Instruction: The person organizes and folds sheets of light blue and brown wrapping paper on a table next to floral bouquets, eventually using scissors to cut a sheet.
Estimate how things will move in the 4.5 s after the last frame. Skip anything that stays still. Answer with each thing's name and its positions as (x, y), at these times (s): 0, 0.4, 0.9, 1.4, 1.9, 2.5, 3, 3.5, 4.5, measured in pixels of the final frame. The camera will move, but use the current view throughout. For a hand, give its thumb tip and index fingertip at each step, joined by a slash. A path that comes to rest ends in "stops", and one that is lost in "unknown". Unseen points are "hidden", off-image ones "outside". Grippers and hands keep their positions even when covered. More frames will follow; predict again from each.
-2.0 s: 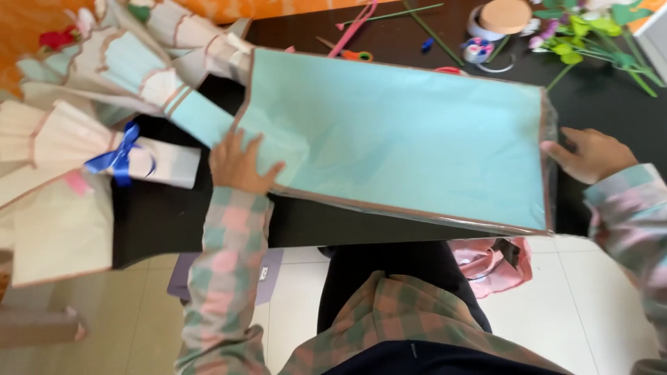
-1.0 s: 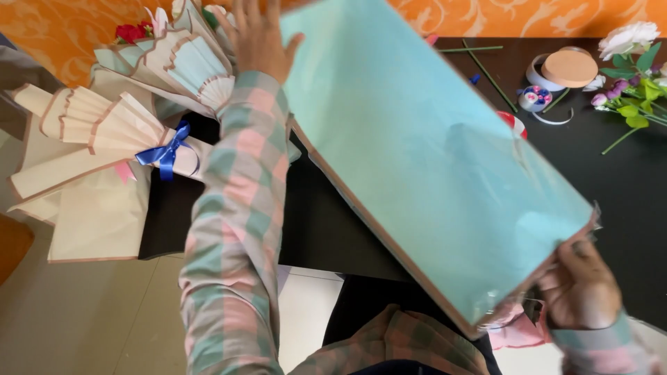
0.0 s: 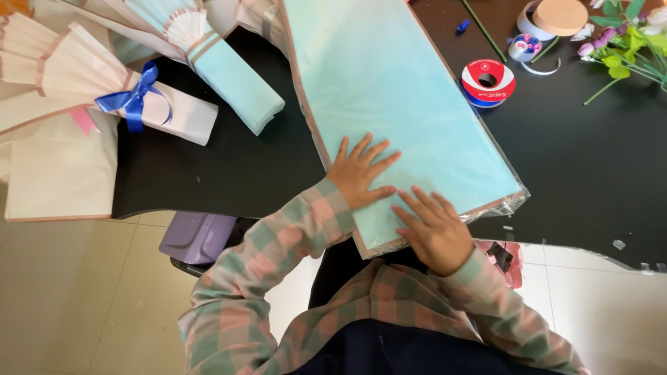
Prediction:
stack of light blue wrapping paper with brown border: (391, 104) (386, 103) (393, 104) (398, 122) (394, 114) (401, 116) (401, 114) (396, 102) (407, 104)
clear plastic sleeve: (393, 106) (388, 106) (394, 106) (399, 124) (395, 116) (401, 118) (402, 119) (396, 104) (407, 106)
left hand: (396, 192)/(401, 156) (396, 191)/(402, 156) (394, 187)/(401, 154) (388, 186)/(396, 155) (402, 207)/(412, 172) (434, 223)/(452, 193) (428, 210)/(445, 181) (473, 222)/(499, 199) (486, 228)/(516, 203)
right hand: (397, 228)/(393, 209) (389, 248)/(399, 231) (389, 232)/(399, 236) (405, 269)/(401, 264) (451, 232)/(444, 222) (470, 260)/(453, 252) (485, 277)/(464, 267) (516, 227)/(507, 218) (520, 225)/(512, 224)

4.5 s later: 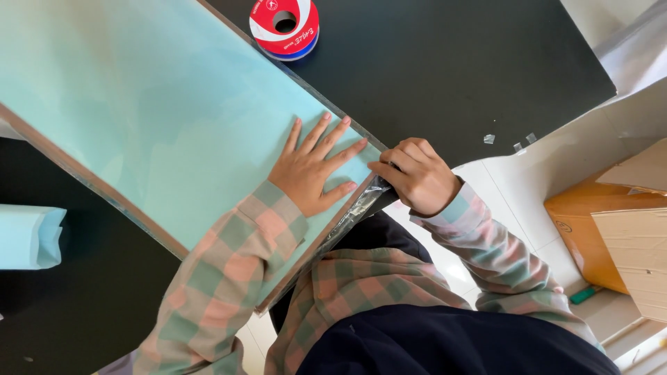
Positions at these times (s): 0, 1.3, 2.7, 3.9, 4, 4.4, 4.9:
stack of light blue wrapping paper with brown border: (172, 109) (180, 136) (193, 139) (207, 139) (206, 137) (212, 136) (201, 159)
clear plastic sleeve: (174, 111) (185, 139) (202, 147) (202, 114) (201, 113) (208, 112) (185, 138)
left hand: (355, 186)/(368, 142) (360, 184)/(373, 150) (271, 263)/(266, 250) (132, 128)/(95, 101) (131, 126)/(93, 100) (136, 121)/(99, 99) (200, 221)/(166, 200)
right hand: (379, 170)/(376, 168) (361, 231)/(351, 225) (318, 208)/(313, 192) (304, 264)/(300, 259) (303, 265)/(289, 250) (307, 243)/(291, 240) (297, 234)/(277, 234)

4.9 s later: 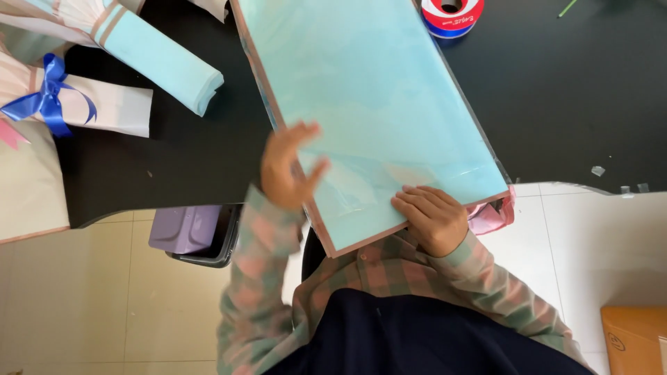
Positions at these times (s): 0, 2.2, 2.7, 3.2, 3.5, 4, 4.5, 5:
stack of light blue wrapping paper with brown border: (365, 109) hidden hidden outside (322, 105) (384, 41) (377, 14) (381, 35)
clear plastic sleeve: (360, 89) outside (349, 17) (358, 57) (502, 83) stops
left hand: (332, 160)/(319, 131) (320, 78)/(305, 49) (329, 100)/(330, 69) (301, 96)/(326, 82) (275, 70)/(307, 66) (288, 71)/(292, 74) (278, 77)/(291, 89) (281, 81)/(295, 88)

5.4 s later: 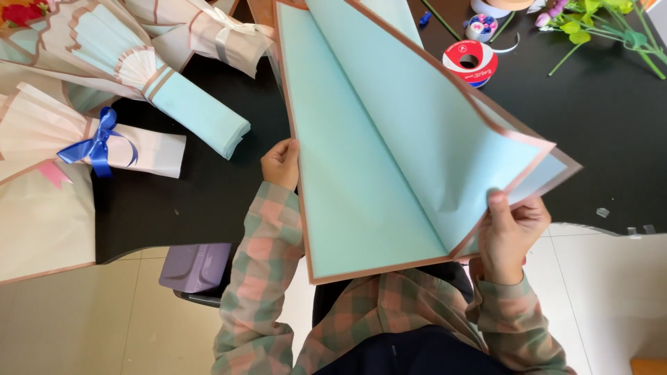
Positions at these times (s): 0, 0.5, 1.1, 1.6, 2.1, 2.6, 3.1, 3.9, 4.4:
stack of light blue wrapping paper with brown border: (375, 156) (377, 141) (362, 147) (368, 137) (364, 146) (422, 151) stops
single light blue wrapping sheet with brown border: hidden (382, 145) (499, 128) (529, 125) (531, 122) (440, 137) (383, 156) (429, 142) (471, 125)
left hand: (295, 142)/(300, 140) (290, 137)/(299, 160) (300, 146)/(303, 146) (282, 147)/(286, 137) (282, 153)/(275, 136) (335, 151)/(355, 152) (322, 150)/(334, 147) (382, 149)/(409, 153) (450, 190)/(456, 182)
right hand: (493, 192)/(498, 218) (414, 217)/(417, 238) (594, 187)/(585, 183) (653, 201)/outside (661, 195)/outside (444, 256)/(437, 223) (373, 323)/(368, 261) (495, 237)/(493, 221) (522, 218)/(526, 210)

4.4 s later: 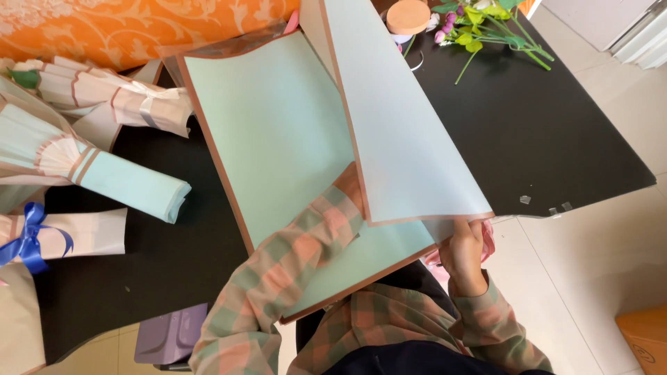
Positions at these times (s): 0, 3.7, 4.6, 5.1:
single light blue wrapping sheet with brown border: (396, 130) (336, 44) (384, 184) (386, 150)
left hand: (393, 192)/(396, 184) (175, 54)/(159, 73) (163, 157)/(176, 156) (140, 132)/(117, 112)

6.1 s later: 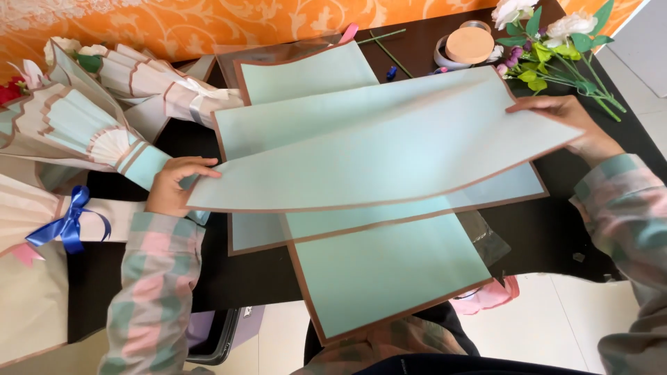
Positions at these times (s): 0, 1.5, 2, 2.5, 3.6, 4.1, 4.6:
single light blue wrapping sheet with brown border: (380, 156) (352, 93) (383, 163) (360, 203) (397, 245) (391, 196) (384, 196)
left hand: (213, 179)/(218, 175) (163, 75)/(197, 59) (301, 191)/(304, 173) (325, 244)/(358, 236) (308, 263)/(310, 265) (311, 229)/(317, 249) (302, 227)/(312, 243)
right hand: (526, 112)/(513, 109) (589, 52)/(585, 51) (482, 250)/(445, 240) (462, 347)/(441, 296) (498, 255)/(487, 234) (454, 177)/(451, 182) (460, 171)/(452, 189)

